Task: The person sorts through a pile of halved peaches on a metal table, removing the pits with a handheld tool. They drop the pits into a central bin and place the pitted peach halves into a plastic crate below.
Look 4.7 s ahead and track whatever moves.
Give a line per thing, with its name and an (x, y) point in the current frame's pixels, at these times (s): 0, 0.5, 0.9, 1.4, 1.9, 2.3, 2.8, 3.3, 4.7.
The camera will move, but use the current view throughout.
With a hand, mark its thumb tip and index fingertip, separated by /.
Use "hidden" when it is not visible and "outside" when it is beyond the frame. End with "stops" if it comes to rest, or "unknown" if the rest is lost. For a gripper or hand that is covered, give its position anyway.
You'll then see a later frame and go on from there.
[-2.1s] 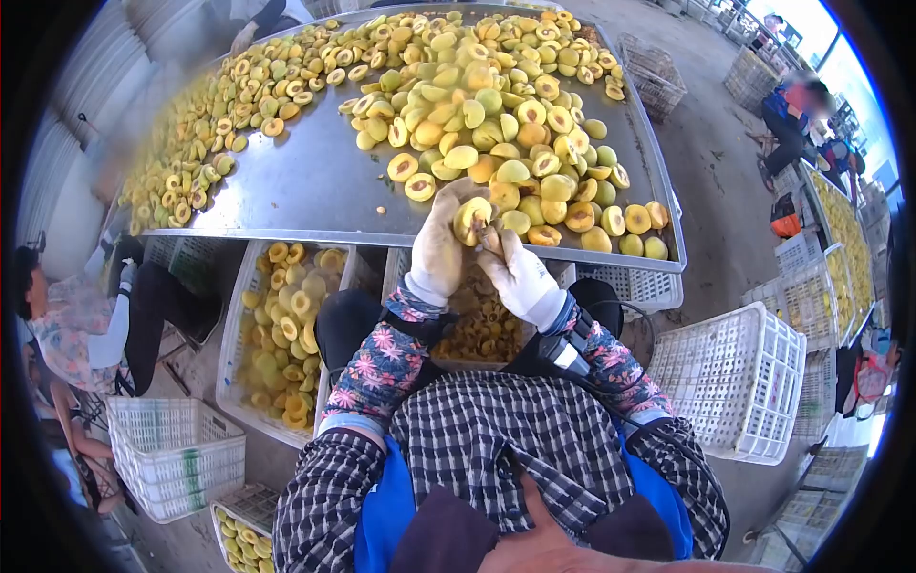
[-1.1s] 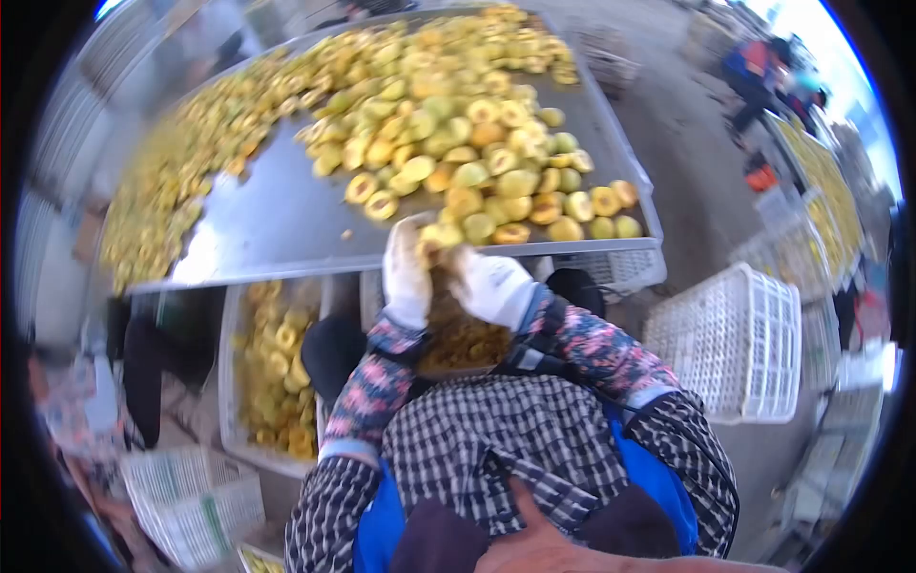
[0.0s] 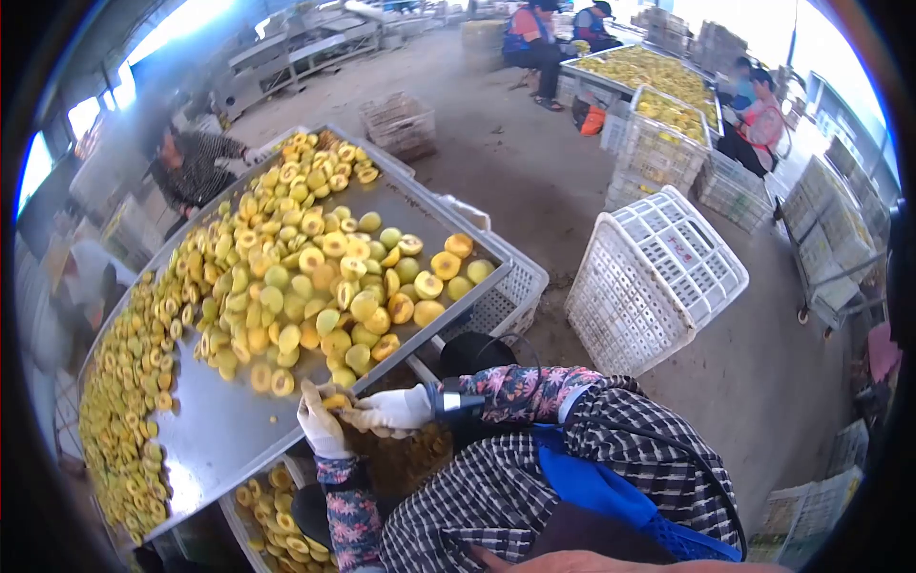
wooden-handled pitting tool: (352, 414) (352, 427) (388, 434) (389, 428) (314, 387) (288, 377) (334, 440) (321, 404) (329, 402)
yellow peach half: (335, 403) (320, 414) hidden hidden hidden hidden hidden hidden hidden
yellow peach half: (282, 382) (282, 382) (282, 382) (284, 377) (258, 379) (273, 389) (291, 401) (303, 402) (311, 405)
left hand: (300, 384)/(332, 397) (272, 402)/(297, 400) (228, 480)/(232, 477) (282, 376)/(269, 363) (271, 356)/(272, 355) (215, 467)/(211, 452) (260, 403)/(270, 380) (271, 405)/(283, 385) (272, 406)/(294, 385)
right hand: (348, 420)/(355, 428) (356, 440)/(354, 438) (402, 442)/(383, 427) (396, 441)/(378, 426) (321, 357)/(283, 375) (289, 388)/(231, 424) (329, 435)/(318, 439) (340, 421)/(328, 392) (339, 418)/(335, 396)

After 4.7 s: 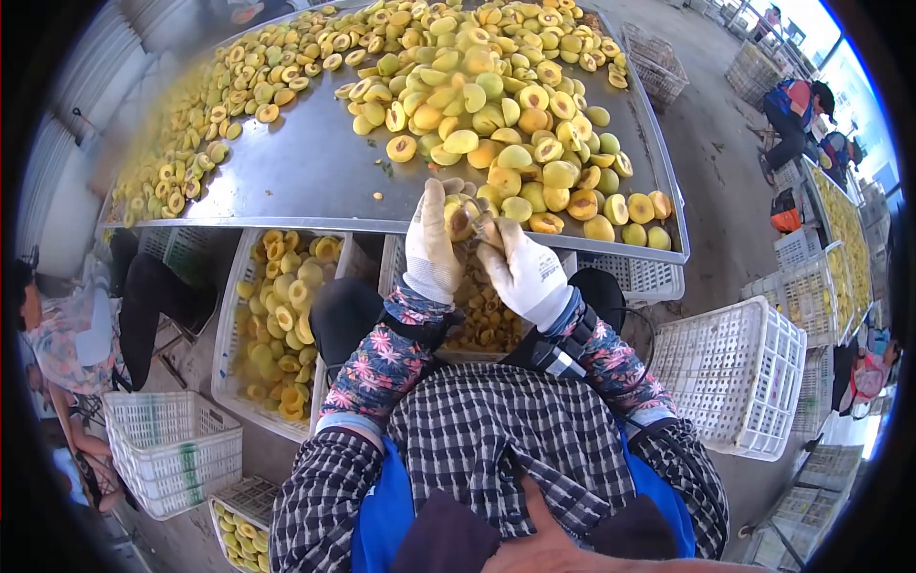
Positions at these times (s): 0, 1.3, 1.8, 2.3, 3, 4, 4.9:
wooden-handled pitting tool: (487, 231) (483, 271) (505, 307) (511, 292) (487, 220) (479, 254) (497, 323)
yellow peach half: (459, 218) (472, 237) hidden hidden hidden hidden hidden
yellow peach half: hidden hidden hidden (456, 129) (463, 201) (466, 229) hidden
left hand: (426, 187)/(460, 186) (463, 198)/(482, 220) (381, 182)/(365, 157) (468, 137)/(465, 121) (434, 174)/(454, 167) (433, 189)/(459, 206) (328, 223)/(328, 227)
right hand: (483, 253)/(496, 231) (486, 259)/(474, 289) (508, 328)/(500, 299) (513, 324)/(502, 275) (484, 245)/(496, 230) (476, 275)/(483, 247) (506, 336)/(494, 321)

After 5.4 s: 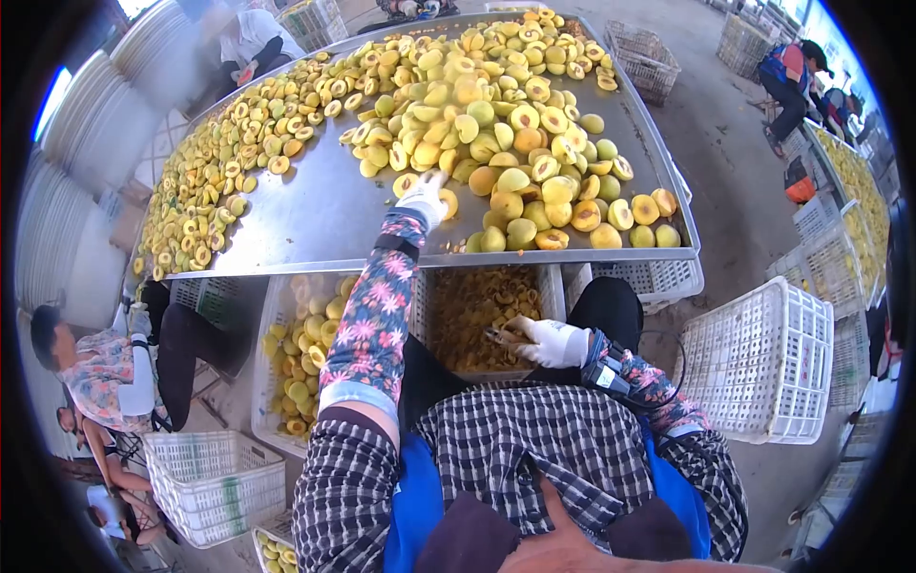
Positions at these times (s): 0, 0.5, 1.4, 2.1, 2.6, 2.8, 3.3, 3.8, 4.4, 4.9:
wooden-handled pitting tool: (508, 338) (511, 287) (481, 273) (476, 276) (474, 278) stops
yellow peach half: (444, 203) (422, 213) (430, 269) (438, 262) (446, 259) (450, 266) (439, 268) (429, 263) (419, 266) (419, 271)
left hand: (448, 201)/(442, 173) (436, 207)/(444, 197) (426, 224)/(458, 227) (431, 242)/(448, 239) (435, 241)/(455, 238) (428, 235)/(462, 246) (409, 244)/(447, 235) (425, 242)/(448, 240) (406, 248)/(441, 235) (408, 244)/(442, 244)
right hand: (515, 351)/(510, 329) (507, 298)/(501, 285) (481, 292)/(483, 266) (477, 297)/(484, 275) (477, 300)/(477, 268) (481, 305)/(482, 269) (471, 298)/(475, 277) (471, 299)/(469, 273) (465, 294)/(468, 275) (476, 305)/(476, 274)

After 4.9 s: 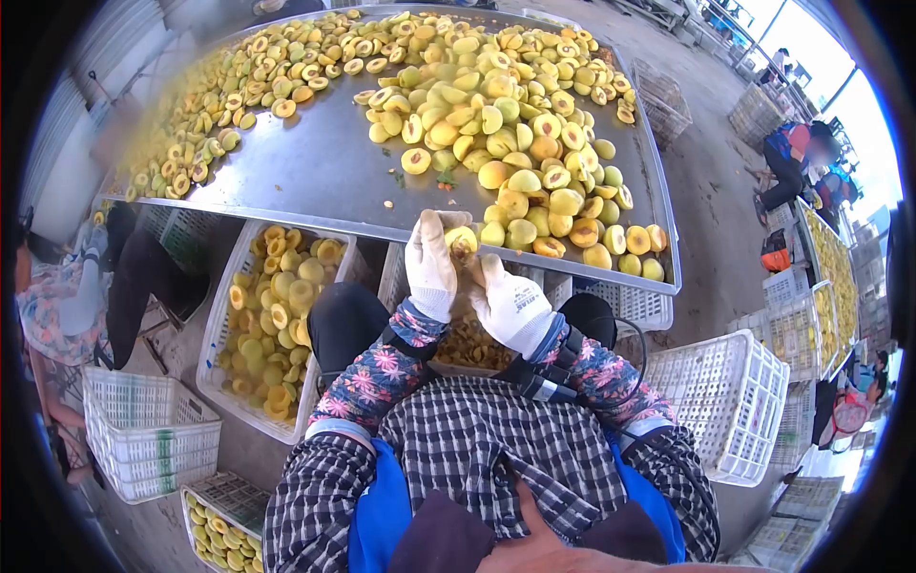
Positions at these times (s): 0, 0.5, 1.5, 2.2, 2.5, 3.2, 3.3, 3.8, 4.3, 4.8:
wooden-handled pitting tool: (472, 266) (470, 262) (473, 260) (468, 280) (468, 275) (496, 318) (501, 324) (496, 328) (506, 259) (473, 242)
yellow peach half: (459, 242) (456, 241) (453, 243) (461, 256) (463, 251) (336, 256) hidden hidden hidden hidden
yellow peach half: (415, 160) (415, 160) (415, 160) (415, 160) (415, 160) (415, 160) (415, 160) (419, 161) (435, 183) (462, 222)
left hand: (428, 215)/(457, 225) (420, 216)/(451, 221) (423, 216)/(447, 215) (443, 205)/(466, 241) (448, 205)/(464, 236) (326, 223)/(331, 221) (314, 239)/(294, 224) (430, 163)/(407, 150) (434, 179)/(431, 150) (455, 195)/(460, 195)
right hand: (476, 293)/(482, 262) (467, 289)/(471, 271) (471, 279)/(479, 263) (463, 294)/(461, 287) (470, 280)/(455, 300) (501, 335)/(500, 317) (505, 340)/(501, 320) (502, 344)/(492, 318) (495, 272)/(501, 247) (478, 266)/(490, 232)

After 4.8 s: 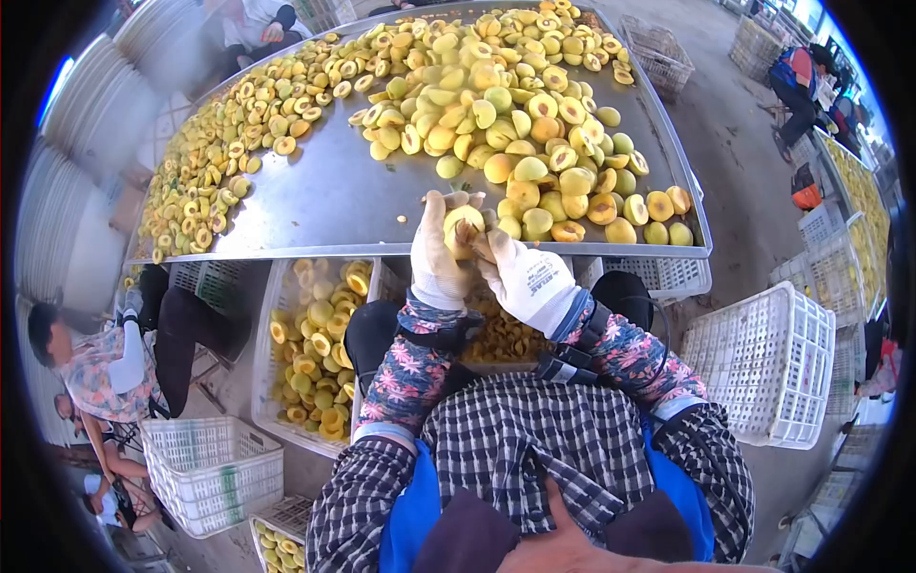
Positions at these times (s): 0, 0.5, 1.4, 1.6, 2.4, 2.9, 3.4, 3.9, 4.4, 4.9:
wooden-handled pitting tool: (479, 245) (494, 265) (494, 289) (493, 289) (539, 302) (547, 274) (517, 242) (512, 255) (517, 250) (513, 262)
yellow peach half: (462, 229) (474, 250) (490, 263) (489, 260) hidden hidden hidden hidden hidden hidden
yellow peach half: hidden (514, 209) (514, 209) (514, 209) (525, 192) (476, 190) (497, 224) (489, 241) stops
left hand: (448, 204)/(458, 201) (438, 216)/(471, 226) (475, 219)/(488, 242) (474, 216)/(494, 240) (534, 198)/(505, 152) (453, 174)/(485, 178) (480, 213)/(496, 198) (459, 215)/(480, 204) (452, 218)/(489, 208) (461, 212)/(493, 218)
right hand: (488, 268)/(495, 232) (497, 280)/(503, 257) (495, 297)/(488, 296) (495, 297)/(482, 306) (536, 316)/(541, 311) (546, 292)/(540, 285) (519, 264)/(528, 246) (514, 278)/(524, 256) (517, 276)/(529, 253) (512, 283)/(517, 251)

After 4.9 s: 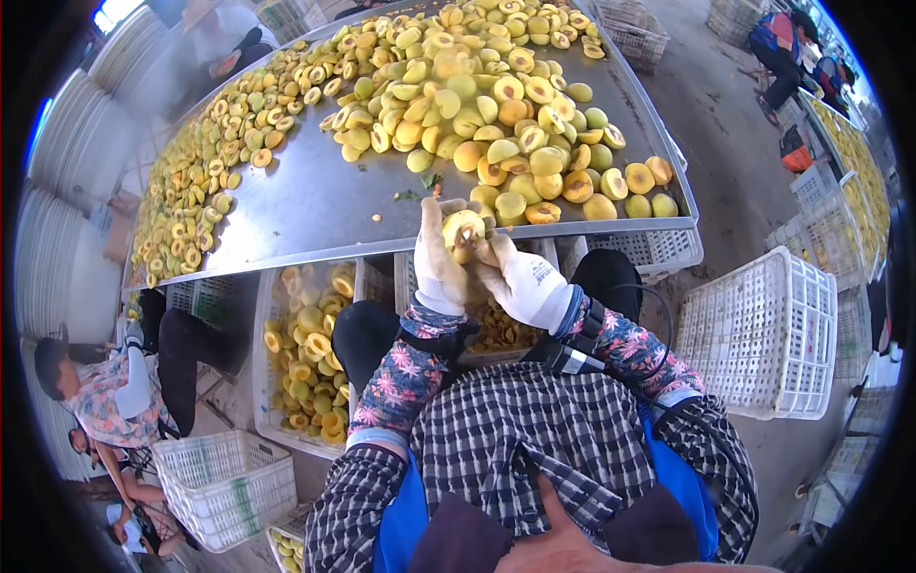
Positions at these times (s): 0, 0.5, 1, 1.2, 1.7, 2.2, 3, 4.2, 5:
wooden-handled pitting tool: (482, 251) (480, 259) (481, 265) (480, 269) (489, 286) (502, 300) (470, 254) (477, 266) (460, 292)
yellow peach half: (462, 232) (466, 238) (473, 242) (478, 246) (417, 257) hidden hidden hidden hidden
yellow peach half: hidden hidden hidden hidden (462, 222) (479, 216) (451, 231) (464, 244) (400, 265)
left hand: (421, 206)/(459, 208) (440, 202)/(468, 215) (457, 212)/(470, 222) (461, 210)/(474, 222) (400, 226)/(412, 229) (472, 213)/(455, 189) (410, 207)/(448, 197) (424, 210)/(460, 228) (358, 233)/(398, 242)
right hand: (483, 273)/(485, 239) (480, 273)/(478, 279) (477, 285)/(480, 286) (478, 286)/(483, 273) (495, 291)/(488, 313) (504, 315)/(498, 314) (479, 280)/(476, 241) (476, 287)/(476, 270) (468, 293)/(467, 319)

